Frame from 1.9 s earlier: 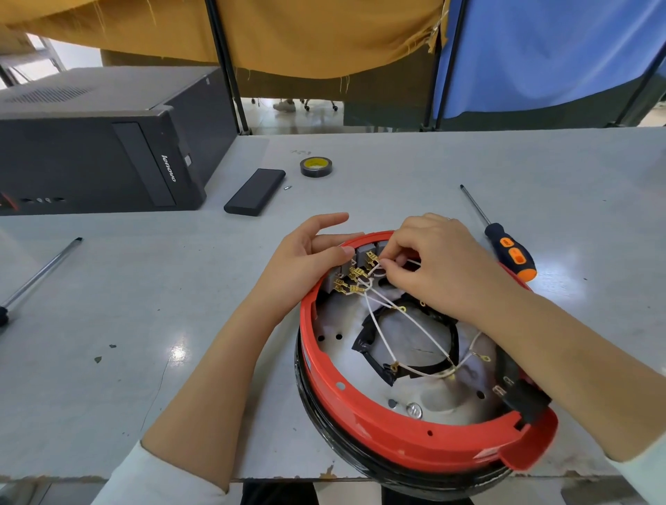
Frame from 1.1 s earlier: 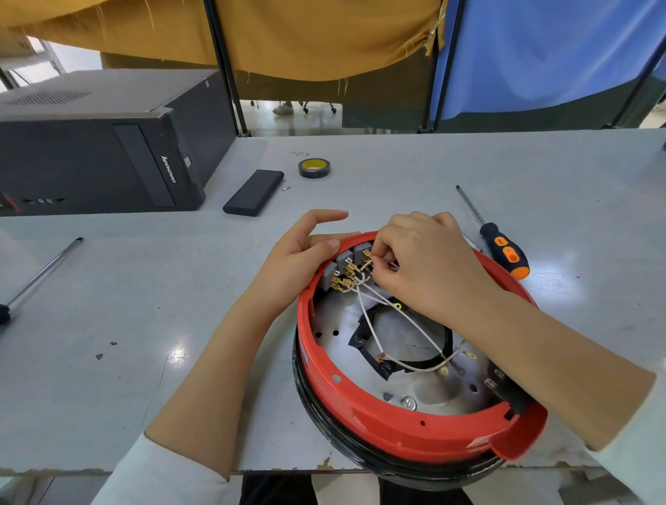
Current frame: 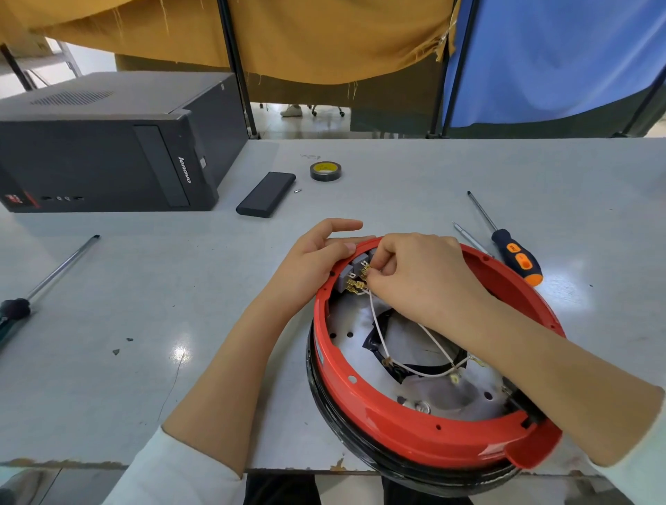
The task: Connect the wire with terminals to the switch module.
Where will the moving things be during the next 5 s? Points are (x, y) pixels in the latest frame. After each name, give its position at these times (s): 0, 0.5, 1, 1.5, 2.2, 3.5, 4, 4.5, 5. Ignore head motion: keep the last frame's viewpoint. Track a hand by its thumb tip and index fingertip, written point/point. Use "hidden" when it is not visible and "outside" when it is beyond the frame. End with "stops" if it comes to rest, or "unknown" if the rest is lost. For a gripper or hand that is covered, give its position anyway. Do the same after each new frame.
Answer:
white wire harness with brass terminals: (418, 328) (404, 350) (410, 316) (422, 328) (423, 329) (419, 325) (417, 324) (413, 323) (409, 322)
left hand: (348, 248)/(364, 229) (350, 249)/(365, 233) (348, 248)/(361, 222) (345, 251)/(366, 245) (344, 251)/(365, 244) (345, 250)/(371, 240) (355, 244)/(372, 226) (360, 241)/(369, 217) (371, 252)/(369, 230)
right hand: (371, 263)/(372, 269) (369, 255)/(367, 261) (363, 256)/(365, 262) (348, 277)/(367, 282) (356, 280)/(371, 286) (355, 279)/(366, 284) (355, 275)/(362, 284) stops

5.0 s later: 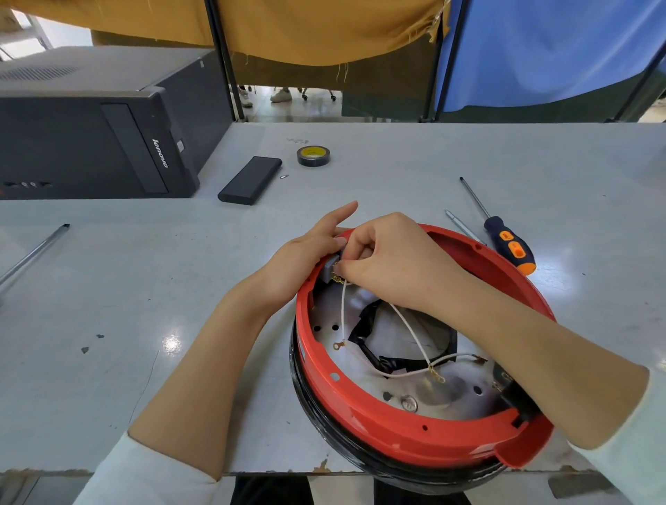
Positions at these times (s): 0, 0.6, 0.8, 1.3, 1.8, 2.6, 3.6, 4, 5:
red round cooker base with switches: (420, 357) (426, 364) (429, 370) (415, 373) (434, 411) (391, 331) (389, 336) stops
white wire harness with brass terminals: (399, 314) (394, 311) (394, 311) (394, 311) (394, 311) (394, 311) (420, 329) (420, 330) (415, 341)
left hand: (359, 241)/(358, 217) (335, 250)/(354, 220) (317, 266)/(323, 229) (243, 238)/(245, 231) (321, 255)/(343, 233) (359, 194)/(367, 197) (344, 217)/(368, 218) stops
right hand: (347, 265)/(346, 279) (378, 213)/(398, 243) (353, 213)/(389, 240) (266, 296)/(291, 261) (335, 433)/(321, 379) (389, 226)/(370, 210) (362, 243)/(363, 249) (361, 240)/(366, 248) (359, 234)/(362, 251)

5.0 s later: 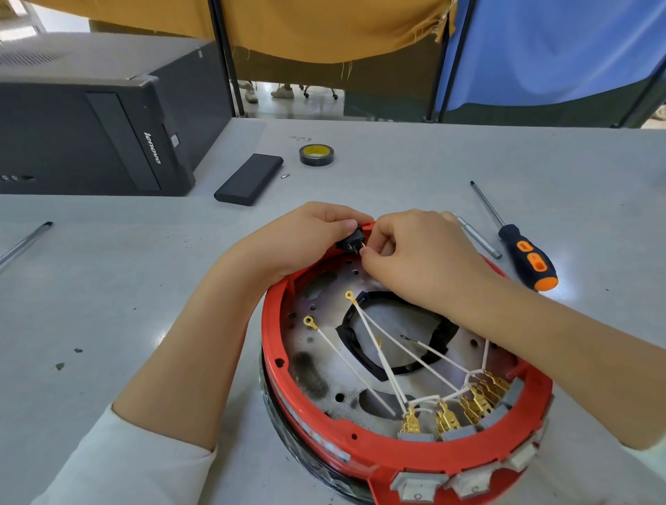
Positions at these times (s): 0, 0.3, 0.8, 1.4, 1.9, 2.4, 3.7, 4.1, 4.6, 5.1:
red round cooker base with switches: (404, 364) (404, 363) (410, 369) (401, 345) (398, 345) (401, 342) (414, 356) stops
short white wire with brass terminals: hidden hidden hidden (414, 232) (425, 214) (433, 188) (380, 197) (379, 191) (411, 216) (394, 230)
short white wire with brass terminals: hidden hidden hidden hidden hidden (409, 201) (313, 222) (313, 168) (340, 180) (328, 179)
left hand: (350, 224)/(378, 224) (350, 227)/(381, 228) (364, 237)/(396, 238) (360, 238)/(390, 245) (359, 239)/(391, 245) (359, 236)/(389, 236) (312, 147)/(336, 149) (355, 154)/(363, 159) (363, 177)/(363, 203) (359, 168)/(363, 196)
right hand: (369, 242)/(371, 262) (371, 239)/(372, 257) (414, 208)/(410, 218) (421, 230)/(417, 233) (426, 230)/(418, 235) (420, 206)/(426, 215) (377, 194)/(363, 203) (377, 188)/(365, 193) (363, 200)/(363, 206) (359, 191)/(366, 203)

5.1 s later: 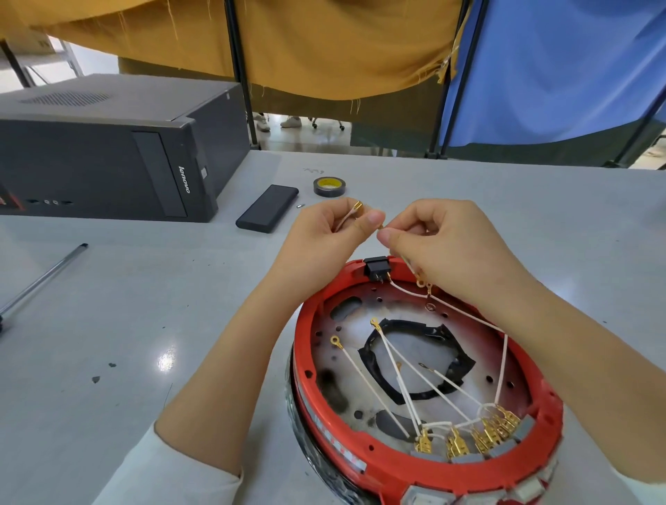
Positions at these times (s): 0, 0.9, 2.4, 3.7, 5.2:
short white wire with brass terminals: (407, 262) (396, 317) (381, 285) hidden (406, 324)
short white wire with brass terminals: (348, 216) (350, 242) hidden (353, 215) (402, 224)
left hand: (376, 207)/(378, 231) (357, 239)/(358, 261) (357, 237)/(351, 262) (351, 213)/(370, 218) (401, 241)/(412, 249)
right hand: (376, 227)/(382, 238) (384, 283)/(401, 296) (382, 277)/(395, 288) (374, 261)/(403, 288) (413, 203)/(415, 207)

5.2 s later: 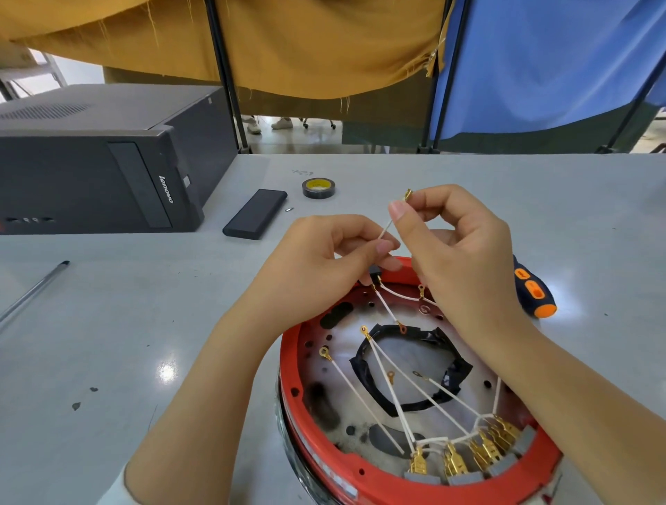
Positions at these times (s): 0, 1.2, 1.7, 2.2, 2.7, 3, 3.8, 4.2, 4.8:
red round cooker base with switches: (418, 385) (420, 391) (419, 391) (418, 391) (416, 391) (419, 391) (417, 394) (412, 394) (393, 348)
short white wire with brass terminals: (387, 227) (412, 346) (417, 349) (370, 290) (404, 355) (400, 352) (399, 352) (405, 350) (405, 350)
left hand: (388, 244)/(400, 252) (345, 247)/(369, 251) (345, 248)/(369, 253) (344, 248)/(369, 254) (345, 247)/(369, 253) (344, 248)/(369, 254) (343, 247)/(368, 253) (379, 265)/(378, 257) (312, 277)/(309, 277)
right hand: (397, 204)/(400, 208) (372, 291)/(378, 303) (371, 288)/(377, 300) (369, 279)/(375, 291) (364, 279)/(372, 284) (369, 281)/(377, 290) (364, 277)/(372, 282) (381, 267)/(397, 277) (471, 299)/(488, 321)

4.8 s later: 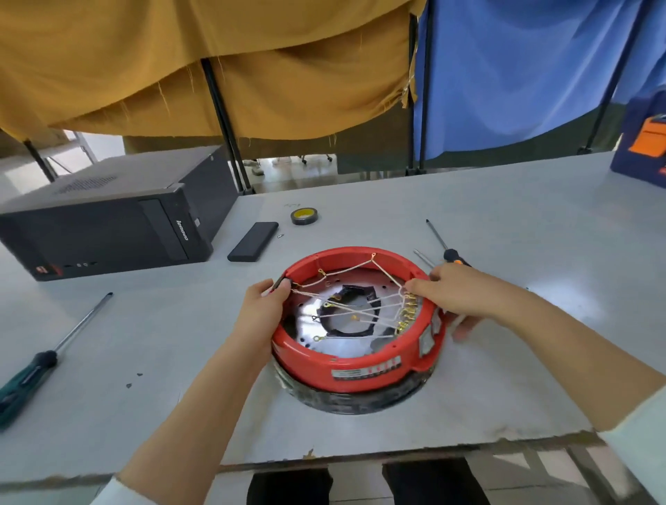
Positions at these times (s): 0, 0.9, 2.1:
red round cooker base with switches: (357, 328) (339, 260) (346, 263)
left hand: (290, 280)/(290, 282) (238, 219)/(249, 228) (286, 259)/(276, 240)
right hand: (405, 282)/(424, 299) (416, 200)/(417, 193) (411, 238)/(410, 220)

